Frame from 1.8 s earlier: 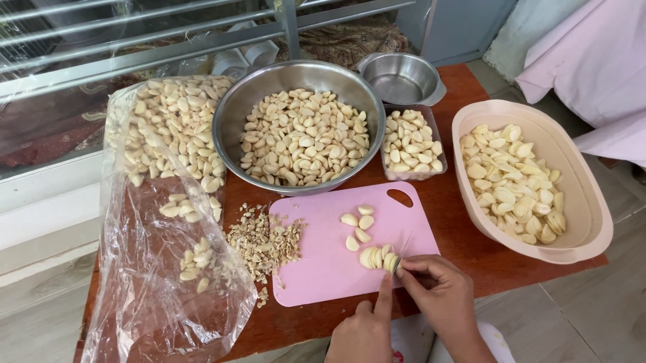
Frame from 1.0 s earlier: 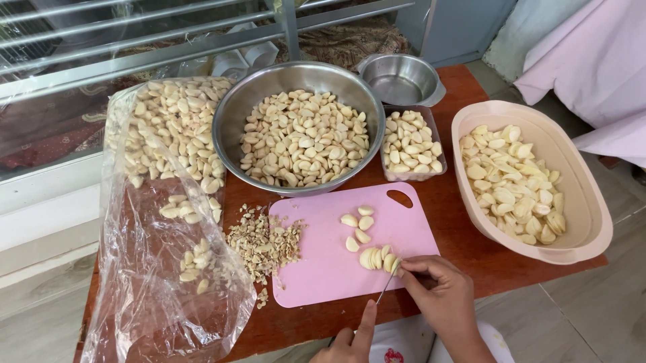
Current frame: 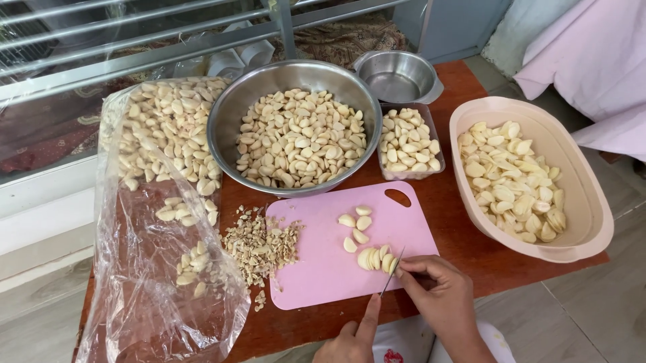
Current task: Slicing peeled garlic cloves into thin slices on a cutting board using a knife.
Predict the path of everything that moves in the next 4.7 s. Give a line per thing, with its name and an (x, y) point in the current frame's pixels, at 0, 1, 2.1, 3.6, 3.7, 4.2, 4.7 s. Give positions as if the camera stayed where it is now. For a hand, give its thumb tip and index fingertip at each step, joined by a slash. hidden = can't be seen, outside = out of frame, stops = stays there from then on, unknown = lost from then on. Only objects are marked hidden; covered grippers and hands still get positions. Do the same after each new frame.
small kitchen knife: (390, 277) (383, 285) (393, 272) (391, 279) (392, 277) (399, 264) (387, 285)
left hand: (376, 344)/(375, 294) (385, 348)/(367, 301) (364, 334)/(379, 287) (374, 345)/(376, 296) (374, 341)/(377, 294) (383, 338)/(388, 278) (372, 349)/(373, 300)

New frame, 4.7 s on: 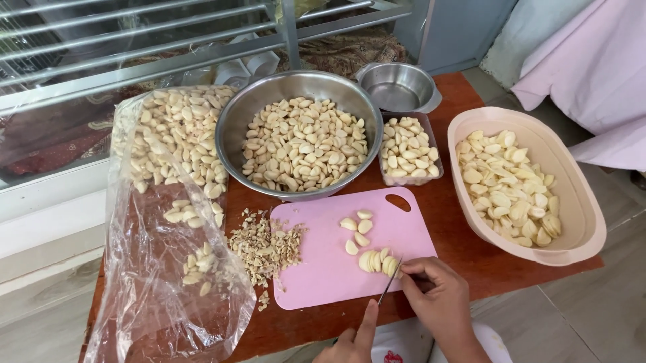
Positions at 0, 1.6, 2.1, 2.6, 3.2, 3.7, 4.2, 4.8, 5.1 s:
small kitchen knife: (387, 286) (384, 291) (388, 286) (396, 270) (385, 294) stops
peeled garlic clove: (348, 224) (348, 224) (348, 224) (348, 224) (348, 224) (348, 224) (346, 224) (399, 250) (417, 269)
left hand: (371, 350)/(373, 301) (380, 357)/(370, 304) (373, 348)/(373, 301) (372, 329)/(382, 284) (355, 344)/(373, 305) (361, 340)/(373, 300) (363, 329)/(373, 297) (368, 338)/(372, 297) (367, 337)/(373, 291)
right hand: (405, 275)/(401, 271) (404, 275)/(401, 272) (404, 276)/(402, 272) (407, 275)/(401, 273) (401, 274)/(399, 270) (386, 255)/(384, 249) (344, 221)/(336, 215) (400, 257)/(398, 243) (417, 276)/(415, 263)

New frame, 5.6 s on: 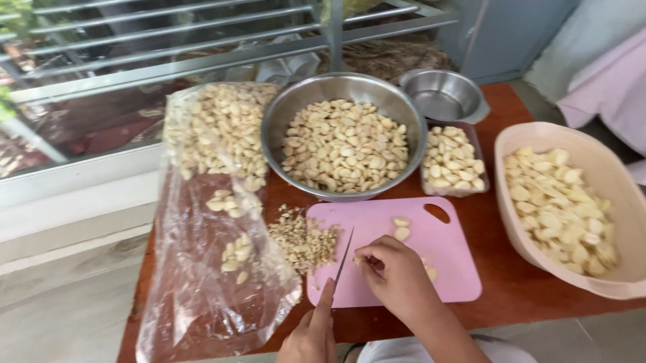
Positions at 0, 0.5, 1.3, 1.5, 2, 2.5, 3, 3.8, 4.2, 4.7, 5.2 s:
small kitchen knife: (340, 267) (334, 276) (336, 271) (328, 283) (333, 300) (388, 293) (429, 300) (430, 304) (431, 303) (434, 298) (439, 294)
peeled garlic clove: (358, 260) (349, 253) (354, 252) (376, 259) (443, 282) stops
left hand: (328, 321)/(330, 279) (334, 340)/(322, 290) (305, 336)/(324, 285) (301, 330)/(316, 289) (306, 335)/(319, 308) (355, 355)/(371, 303) (400, 355)/(413, 309) (410, 356)/(414, 312) (425, 352)/(416, 312) (422, 353)/(420, 308) outside/(426, 306)
right hand: (363, 263)/(355, 259) (349, 259)/(346, 253) (354, 260)/(349, 247) (380, 269)/(373, 251) (452, 292)/(441, 278) (450, 291)/(449, 280) stops

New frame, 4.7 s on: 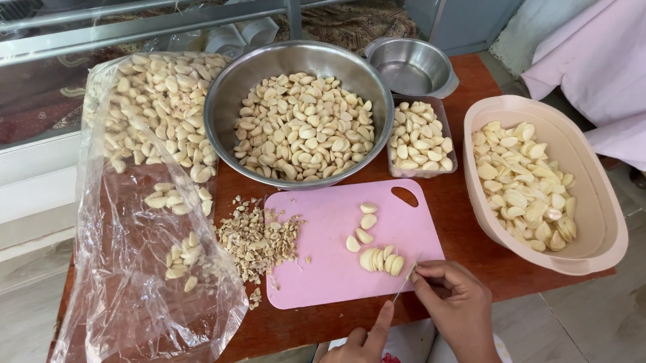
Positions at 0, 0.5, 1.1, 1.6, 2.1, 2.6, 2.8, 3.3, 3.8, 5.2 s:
small kitchen knife: (401, 288) (406, 282) (403, 280) (404, 283) (405, 281) (407, 278) (410, 273) (402, 279) (400, 288) (400, 279)
left hand: (389, 346)/(387, 300) (388, 354)/(394, 296) (380, 333)/(392, 293) (380, 335)/(390, 296) (396, 342)/(390, 296) (395, 355)/(396, 290) (384, 329)/(399, 285) (386, 347)/(386, 294) (369, 338)/(387, 301) (365, 334)/(384, 290)

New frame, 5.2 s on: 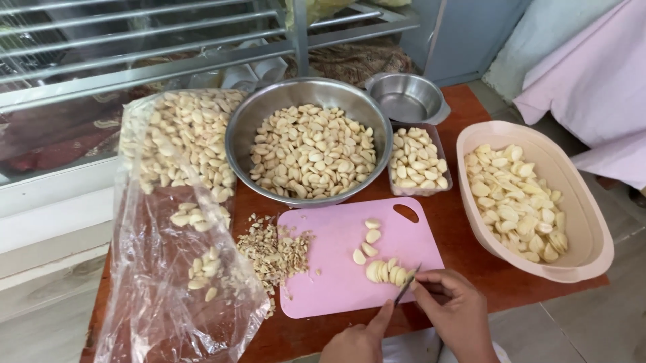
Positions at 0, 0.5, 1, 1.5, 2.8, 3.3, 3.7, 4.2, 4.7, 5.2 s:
peeled garlic clove: (359, 256) (359, 256) (359, 256) (388, 265) (410, 281) stops
left hand: (373, 342)/(390, 300) (386, 337)/(393, 294) (384, 346)/(394, 296) (390, 339)/(391, 293) (379, 352)/(389, 301) (384, 352)/(387, 302) (383, 348)/(386, 304) (389, 346)/(387, 308) (373, 343)/(390, 306) (380, 349)/(389, 301)
right hand: (415, 285)/(414, 278) (412, 284)/(415, 276) (346, 246)/(341, 230) (389, 273)/(387, 255) (415, 290)/(414, 279) stops

